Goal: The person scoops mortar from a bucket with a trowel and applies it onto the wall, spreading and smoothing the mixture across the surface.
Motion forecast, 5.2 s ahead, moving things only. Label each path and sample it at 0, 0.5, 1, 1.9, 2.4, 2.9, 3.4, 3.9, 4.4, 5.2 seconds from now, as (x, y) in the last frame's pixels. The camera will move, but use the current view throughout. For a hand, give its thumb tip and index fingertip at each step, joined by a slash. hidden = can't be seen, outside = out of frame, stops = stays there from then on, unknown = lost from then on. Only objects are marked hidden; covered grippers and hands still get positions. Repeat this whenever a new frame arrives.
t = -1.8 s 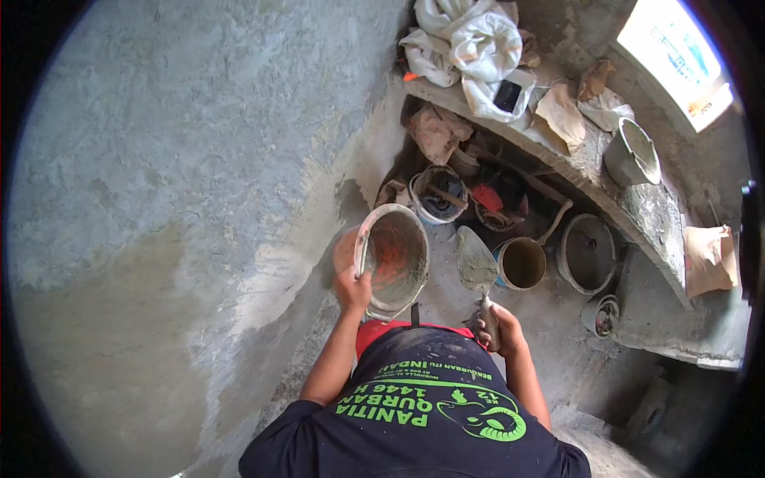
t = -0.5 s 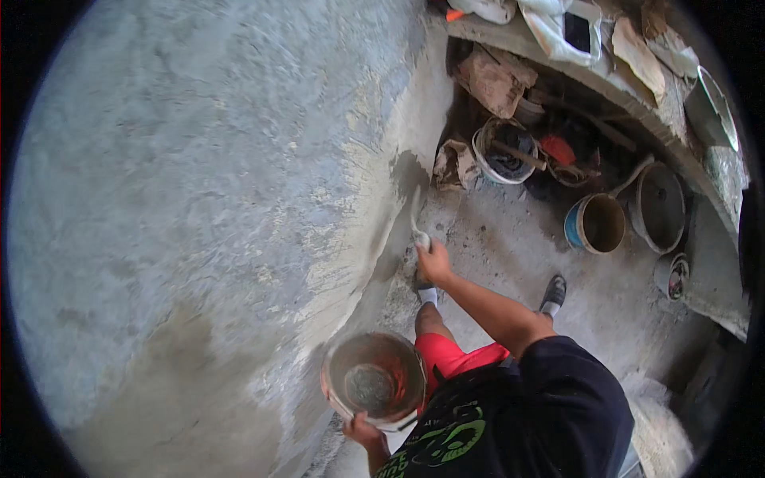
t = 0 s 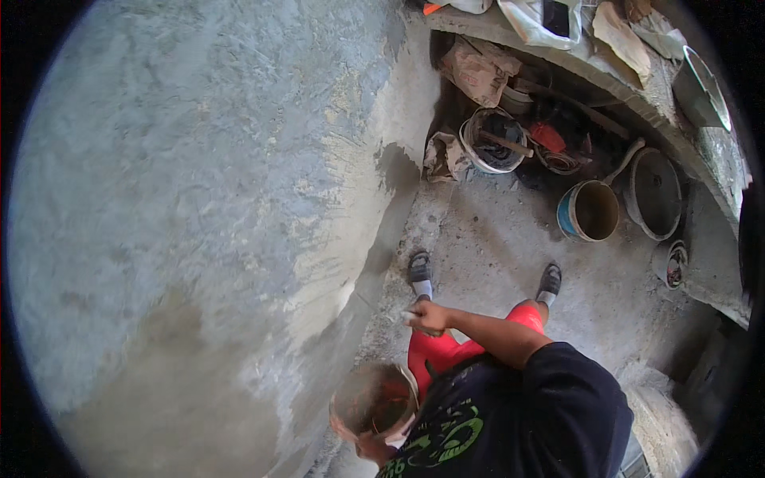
mortar-stained orange bucket: (374, 406) (415, 302) (505, 255) (530, 243) (541, 241) (540, 235) (517, 248) (514, 260) (509, 266) (532, 251)
pointed trowel with wooden handle: (385, 312) (560, 250) (518, 218) (501, 236) (508, 261) (497, 240) (500, 268) (517, 256) (520, 225) (504, 244)
left hand: (374, 426)/(367, 424) (387, 346)/(385, 348) (427, 309)/(415, 326) (417, 289)/(406, 292) (433, 288)/(414, 292) (421, 276)/(400, 282) (396, 270)/(397, 267) (406, 278)/(407, 277) (402, 286)/(392, 293) (441, 308)/(413, 308)
right hand: (410, 320)/(413, 322) (591, 273)/(582, 252) (551, 262)/(557, 236) (541, 285)/(543, 256) (549, 299)/(549, 275) (547, 287)/(550, 263) (552, 292)/(551, 274) (566, 295)/(567, 267) (565, 271)/(565, 238) (555, 258)/(551, 246)

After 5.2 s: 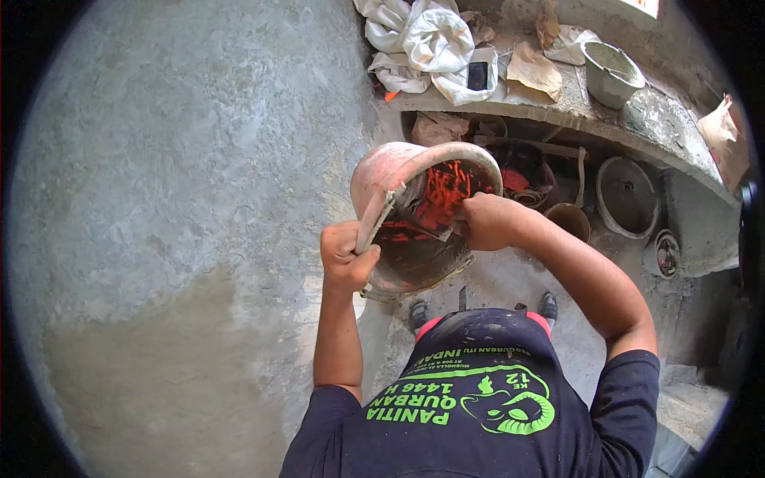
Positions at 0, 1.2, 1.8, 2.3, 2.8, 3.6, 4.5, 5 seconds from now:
mortar-stained orange bucket: (424, 213) (455, 288) (446, 319) (453, 320) stops
pointed trowel with wooden handle: (428, 229) (472, 281) (386, 275) (392, 269) (383, 278) (378, 272) (395, 266) (390, 281)
left hand: (376, 250)/(361, 254) (436, 311)/(437, 312) (435, 335)/(436, 337) (442, 340)/(436, 342) (448, 349)/(439, 350) (443, 342)/(440, 342) (443, 337)/(440, 336) (445, 343)/(442, 342)
right hand: (466, 231)/(467, 227) (493, 281)/(489, 294) (393, 292)/(393, 287) (400, 279)/(396, 280) (391, 288)/(388, 285) (387, 285)/(384, 282) (399, 280)/(395, 280) (397, 291)/(392, 291)

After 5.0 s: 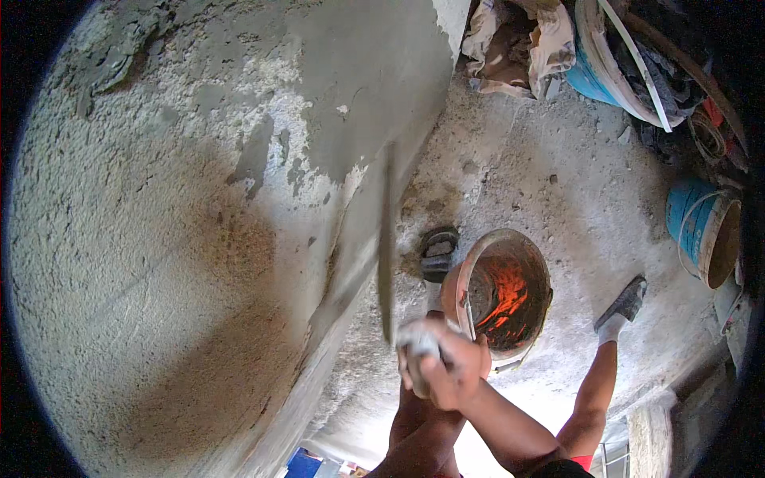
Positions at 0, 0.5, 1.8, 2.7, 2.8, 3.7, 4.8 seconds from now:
mortar-stained orange bucket: (498, 294) (496, 293) (498, 296) (568, 386) (583, 411) hidden hidden
pointed trowel with wooden handle: (387, 287) (352, 324) (265, 342) hidden hidden hidden hidden
left hand: (480, 340)/(474, 332) (478, 340)/(472, 333) (485, 336)/(480, 332) (517, 415)/(507, 410) (523, 439)/(512, 433) unknown
right hand: (415, 360)/(396, 331) (401, 375)/(389, 350) (351, 387)/(337, 350) unknown

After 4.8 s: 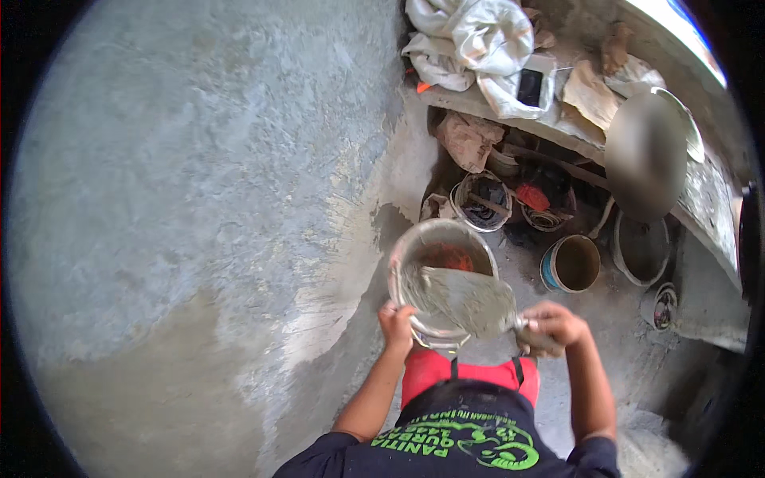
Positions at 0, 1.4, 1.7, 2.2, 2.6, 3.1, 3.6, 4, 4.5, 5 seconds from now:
mortar-stained orange bucket: (443, 272) (454, 325) (450, 325) (450, 326) (456, 331) (455, 326) (450, 323) (434, 278) (431, 259) (430, 257)
pointed trowel with wooden handle: (480, 307) (390, 266) (393, 269) (390, 284) (372, 287) (391, 324) (573, 296) (478, 293) (421, 273) (424, 280)
left hand: (413, 310)/(410, 305) (449, 341)/(447, 344) (447, 342)/(445, 344) (448, 341)/(447, 344) (450, 347)/(448, 349) (449, 342)/(449, 342) (436, 336)/(432, 338) (402, 306)/(393, 316) (376, 288)/(364, 300) (367, 283)/(363, 287)
right hand: (530, 326)/(513, 333) (401, 283)/(397, 279) (396, 290)/(394, 281) (402, 299)/(399, 293) (389, 304)/(386, 293) (407, 340)/(406, 332) (573, 316)/(573, 308) (518, 308)/(516, 296) (458, 285)/(461, 277) (468, 293)/(468, 284)

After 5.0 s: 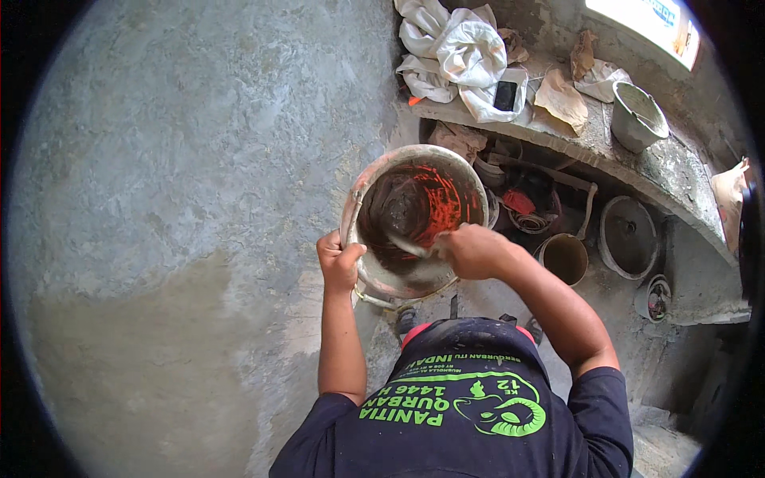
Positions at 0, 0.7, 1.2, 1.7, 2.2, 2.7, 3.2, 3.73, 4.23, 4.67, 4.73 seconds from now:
mortar-stained orange bucket: (414, 222) (422, 211) (444, 223) (472, 240) (452, 238) (436, 314) (440, 333) (445, 333) (449, 335) (448, 326) hidden
pointed trowel with wooden handle: (410, 247) (420, 213) (474, 281) (481, 275) (500, 251) (435, 271) (364, 282) (369, 266) (360, 276) (377, 247) (368, 253)
left hand: (361, 246)/(358, 250) (363, 242)/(358, 248) (442, 273)/(429, 282) (456, 284)/(444, 291) (419, 267)/(412, 278) (433, 324)/(431, 327) (439, 344)/(437, 345) (450, 339)/(448, 341) (445, 351)/(443, 353) (443, 341)/(441, 344) unknown
right hand: (450, 256)/(449, 250) (460, 243)/(459, 231) (487, 267)/(484, 265) (502, 267)/(486, 273) (540, 271)/(522, 282) (448, 286)/(443, 290) (381, 300)/(379, 288) (384, 282)/(382, 274) (377, 295)/(376, 283) (385, 267)/(382, 260) (377, 272)/(375, 262)

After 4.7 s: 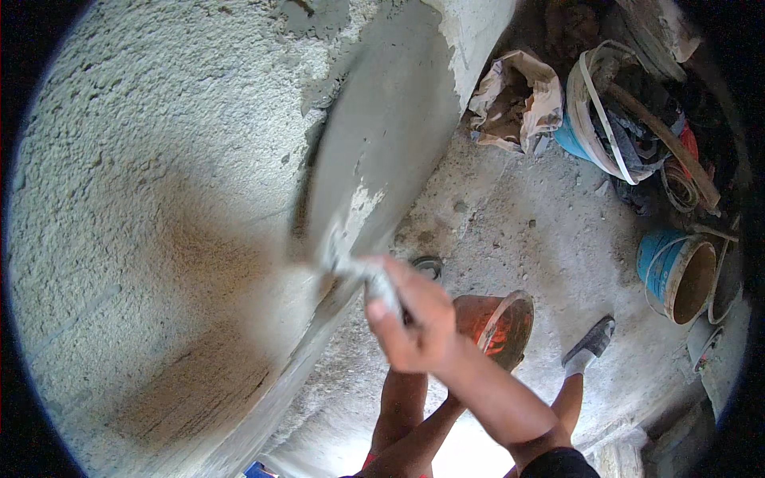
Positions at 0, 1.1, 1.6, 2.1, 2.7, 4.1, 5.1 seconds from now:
mortar-stained orange bucket: hidden hidden hidden (462, 332) (490, 320) (499, 333) hidden
pointed trowel with wooden handle: (337, 215) (307, 238) (492, 244) (527, 196) (475, 79) (641, 303) hidden
right hand: (371, 304)/(365, 261) (365, 325)/(365, 282) (464, 328)/(471, 297) (446, 284)/(473, 272) (366, 113)/(429, 114) (613, 341)/(624, 329) unknown

